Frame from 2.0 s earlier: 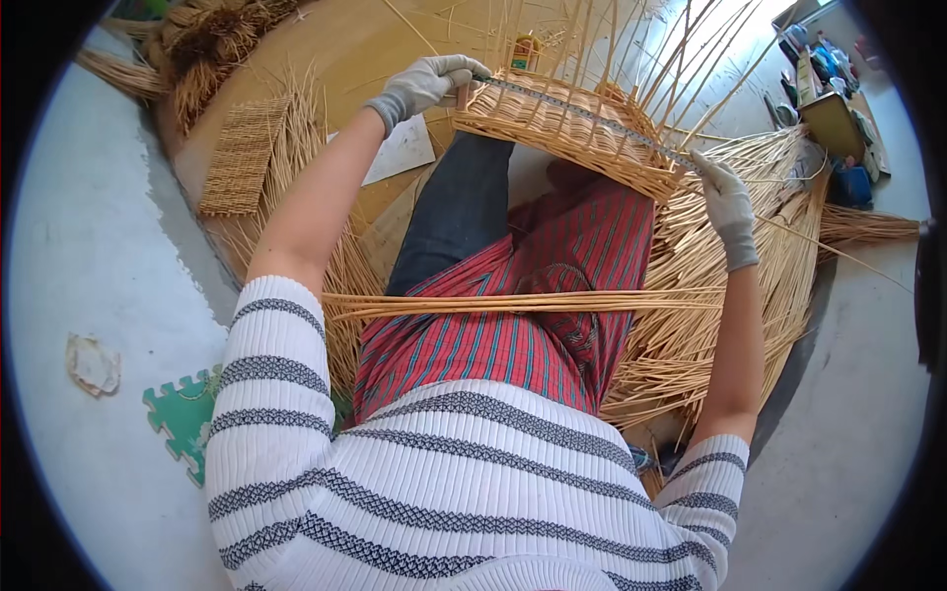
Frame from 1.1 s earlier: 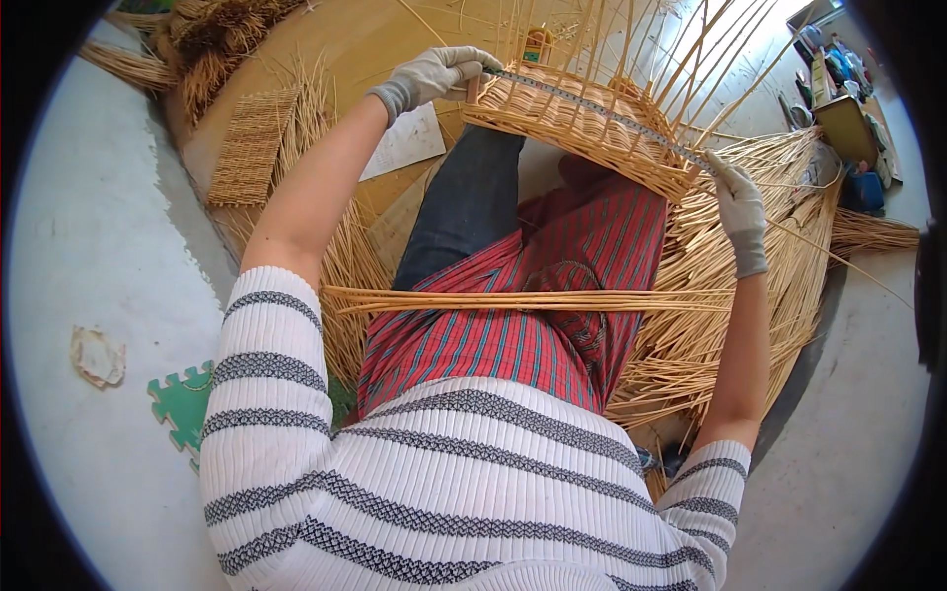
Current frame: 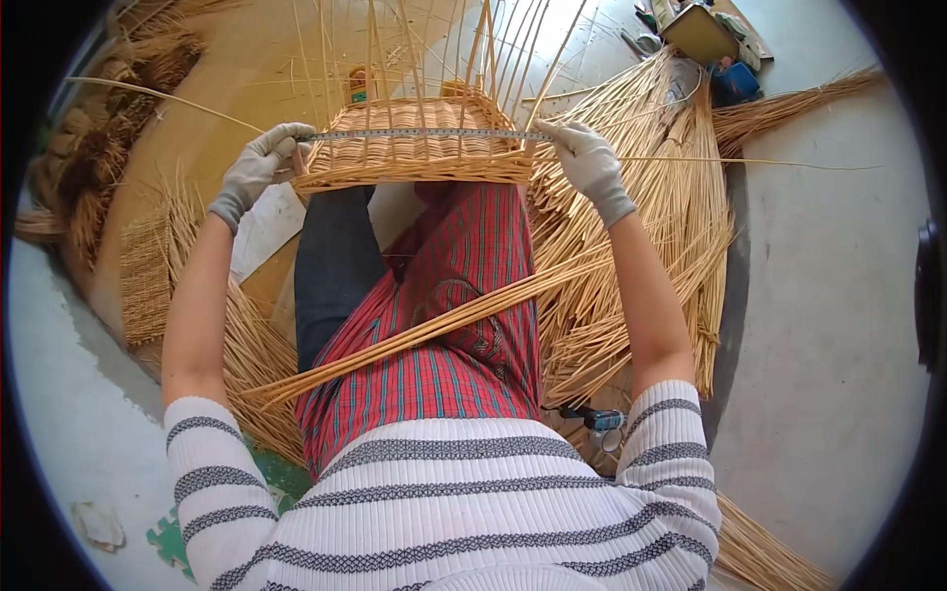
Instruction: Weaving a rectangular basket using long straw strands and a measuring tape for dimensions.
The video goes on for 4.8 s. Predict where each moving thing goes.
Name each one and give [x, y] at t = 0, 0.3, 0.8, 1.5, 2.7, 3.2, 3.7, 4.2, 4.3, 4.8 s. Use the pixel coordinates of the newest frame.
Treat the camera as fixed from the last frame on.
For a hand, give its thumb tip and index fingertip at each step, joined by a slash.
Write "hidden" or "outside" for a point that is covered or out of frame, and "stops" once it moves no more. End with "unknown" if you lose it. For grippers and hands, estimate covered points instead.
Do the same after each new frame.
partly woven rectangular straw basket: [416, 142] [415, 142] [415, 142] [415, 142] [415, 142] [415, 142] [415, 142] [409, 120] [407, 85] [413, 23]
blue and silver tape measure: [426, 133] [414, 150] [422, 182] [431, 178] [435, 122] [431, 126] [460, 227] [503, 309] stops
left hand: [297, 138]/[309, 133] [287, 145]/[293, 126] [302, 187]/[298, 175] [290, 187]/[288, 180] [299, 134]/[304, 117] [293, 137]/[301, 126] [265, 151]/[276, 153] [285, 101]/[290, 115] [277, 61]/[279, 64] outside
right hand: [558, 142]/[541, 123] [544, 171]/[531, 156] [540, 191]/[536, 183] [538, 180]/[533, 171] [559, 131]/[552, 123] [548, 134]/[531, 122] [489, 246]/[479, 238] [514, 141]/[539, 111] [509, 102]/[537, 69] outside

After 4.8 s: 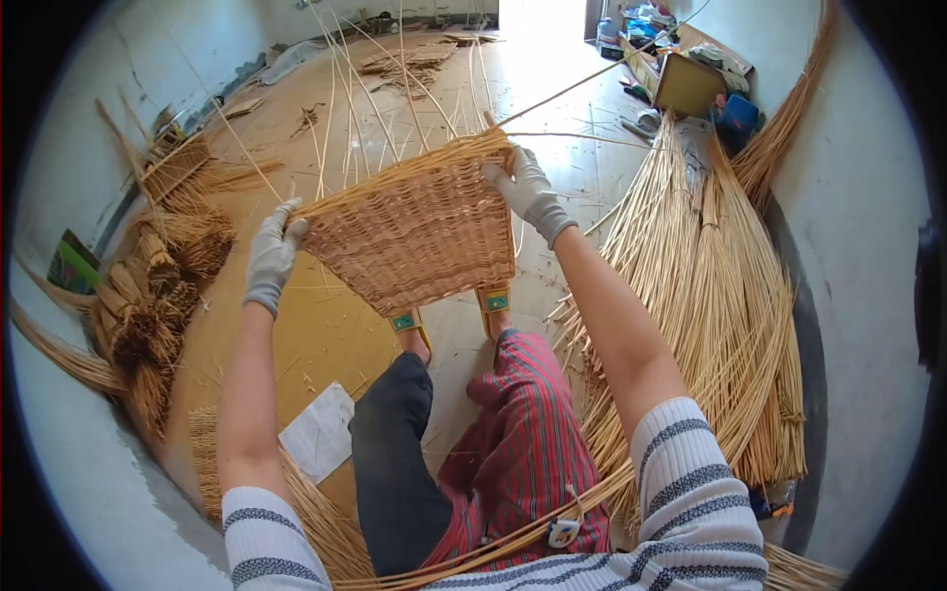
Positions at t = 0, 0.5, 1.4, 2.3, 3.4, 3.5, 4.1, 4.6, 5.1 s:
partly woven rectangular straw basket: [414, 225] [416, 217] [423, 214] [420, 216] [428, 269] [426, 274] [432, 276] [428, 296] [466, 346]
left hand: [303, 219]/[295, 198] [306, 192]/[305, 177] [334, 198]/[313, 171] [346, 200]/[309, 185] [344, 296]/[310, 295] [339, 303]/[304, 302] [354, 261]/[322, 243] [335, 312]/[288, 285] [376, 390]/[310, 345]
right hand: [482, 170]/[501, 151] [477, 142]/[493, 131] [494, 133]/[504, 127] [484, 163]/[513, 107] [498, 257]/[553, 193] [506, 257]/[561, 196] [491, 221]/[521, 190] [553, 553]/[559, 526] [558, 540]/[554, 516]

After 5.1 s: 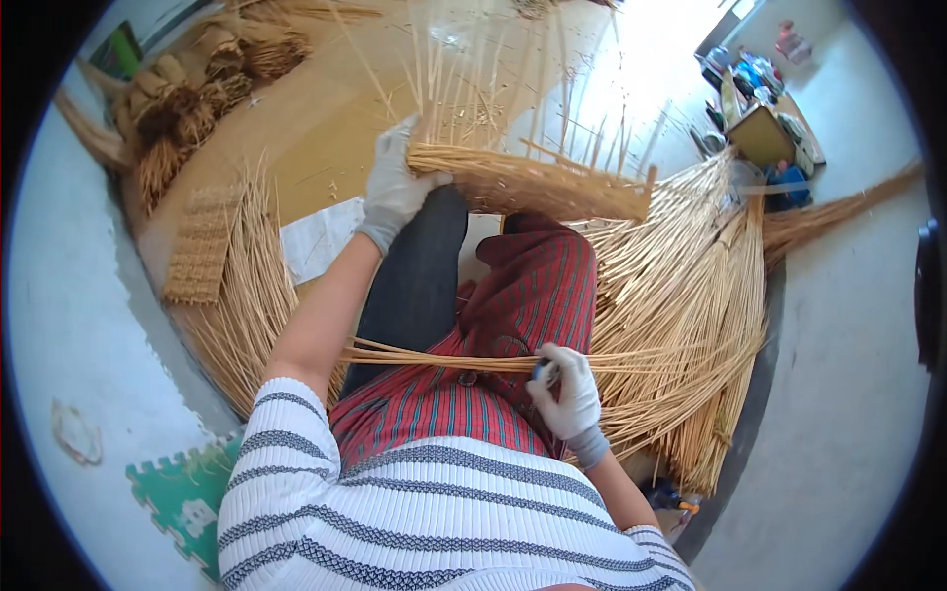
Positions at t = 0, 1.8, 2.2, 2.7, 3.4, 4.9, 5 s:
partly woven rectangular straw basket: [530, 183] [546, 203] [546, 203] [526, 217] [500, 201] [538, 219] [513, 214]
blue and silver tape measure: [545, 371] [531, 211] [548, 332] [501, 385] stops
left hand: [448, 177]/[415, 116] [387, 160]/[386, 162] [406, 142]/[401, 125] [435, 178]/[431, 173] [371, 162]/[412, 187] [490, 229]/[490, 202] [572, 278]/[599, 233]
right hand: [539, 380]/[550, 347] [628, 251]/[628, 256] [541, 339]/[549, 326] [599, 256]/[615, 232] [503, 252]/[514, 220] [635, 231]/[637, 224] [647, 233]/[651, 225]

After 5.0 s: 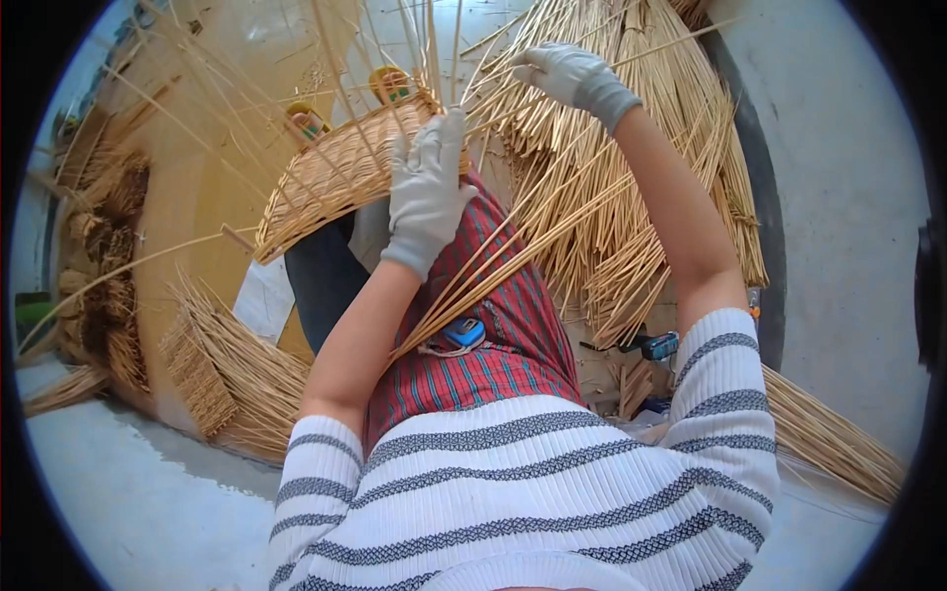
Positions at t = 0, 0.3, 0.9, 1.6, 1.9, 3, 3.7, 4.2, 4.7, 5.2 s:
long straw strand: hidden hidden hidden hidden hidden hidden [451, 220] [507, 165] [510, 143] [409, 82]
left hand: [463, 177]/[449, 117] [466, 172]/[443, 112] [459, 160]/[446, 119] [396, 97]/[392, 107] [525, 95]/[519, 57] [305, 188]/[312, 152] [359, 253]/[363, 250] [339, 226]/[320, 182] [358, 183]/[340, 162] [379, 176]/[381, 177]
right hand: [517, 72]/[520, 59] [516, 120]/[538, 126] [480, 198]/[476, 171] [444, 146]/[477, 125] [458, 109]/[472, 102] [397, 242]/[377, 220] [443, 217]/[430, 201] [515, 152]/[525, 145] [497, 148]/[503, 140] [415, 105]/[405, 80]

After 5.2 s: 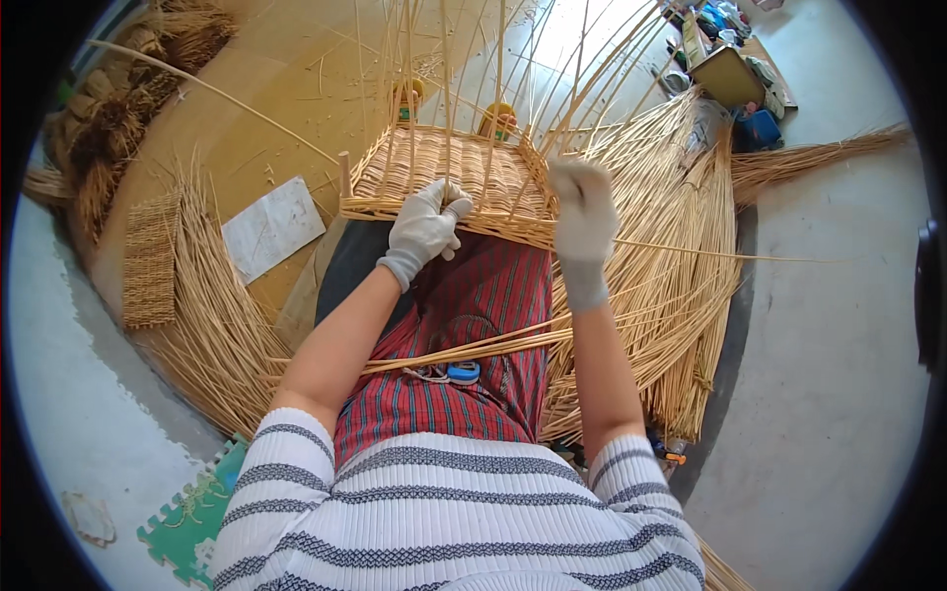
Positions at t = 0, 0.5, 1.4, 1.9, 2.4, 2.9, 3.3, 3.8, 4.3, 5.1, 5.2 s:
long straw strand: [574, 160] [586, 232] [560, 107] [628, 242] [628, 242] hidden hidden hidden hidden hidden hidden
long straw strand: hidden hidden hidden hidden [520, 265] [574, 210] [599, 237] [561, 219] [418, 30] [615, 243] [611, 241]
left hand: [465, 203]/[462, 204] [477, 198]/[460, 204] [516, 193]/[510, 209] [508, 219]/[505, 188] [405, 272]/[407, 274] [350, 157]/[398, 134] [363, 154]/[410, 133] [417, 177]/[419, 139] [429, 185]/[432, 191] [445, 171]/[443, 161] [479, 196]/[477, 190]
right hand: [550, 173]/[560, 151] [580, 230]/[579, 217] [527, 113]/[563, 78] [498, 283]/[499, 273] [519, 267]/[516, 251] [543, 206]/[546, 200] [573, 222]/[572, 218] [522, 205]/[521, 209] [419, 105]/[444, 34] [571, 225]/[572, 218] [572, 229]/[576, 221]

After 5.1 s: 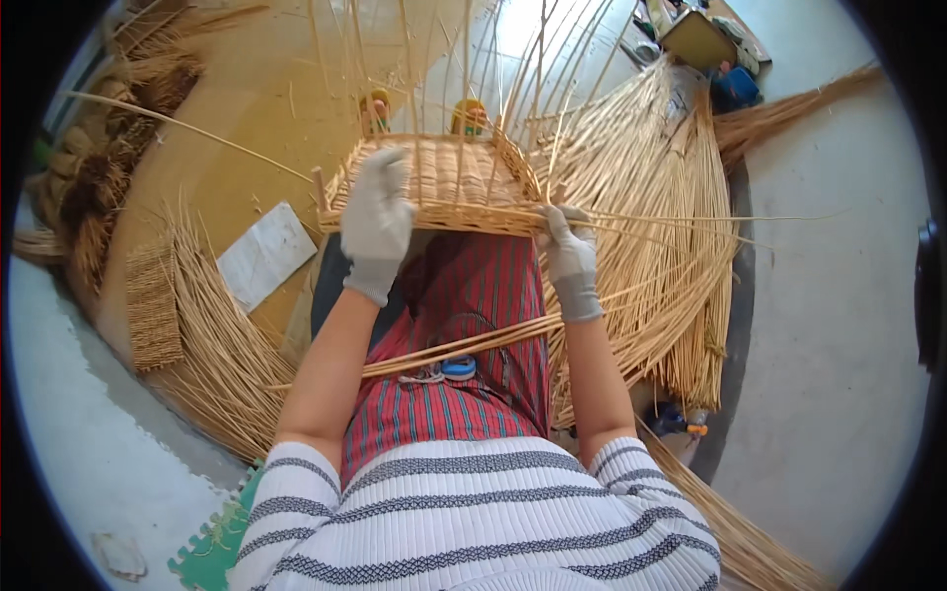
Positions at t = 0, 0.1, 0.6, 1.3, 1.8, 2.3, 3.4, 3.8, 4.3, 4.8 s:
partly woven rectangular straw basket: [436, 182] [430, 184] [428, 186] [435, 186] [432, 187] [434, 191] [428, 195] [430, 202] [435, 190] [428, 189]
long straw strand: [599, 220] [594, 219] [609, 211] [632, 216] hidden hidden hidden hidden hidden hidden
long straw strand: hidden hidden hidden hidden hidden hidden hidden hidden [475, 348] [463, 277]
left hand: [417, 174]/[413, 165] [455, 194]/[453, 188] [467, 191]/[461, 198] [516, 199]/[511, 182] [481, 198]/[477, 167] [298, 182]/[334, 198] [351, 197]/[348, 233] [346, 202]/[340, 236] [349, 198]/[325, 198] [329, 213]/[343, 205]
right hand: [552, 209]/[552, 201] [553, 212]/[556, 203] [550, 178]/[567, 157] [601, 198]/[608, 199] [534, 221]/[543, 182] [517, 222]/[553, 209] [522, 233]/[554, 194] [523, 235]/[555, 197] [451, 354]/[454, 342] [455, 304]/[457, 298]

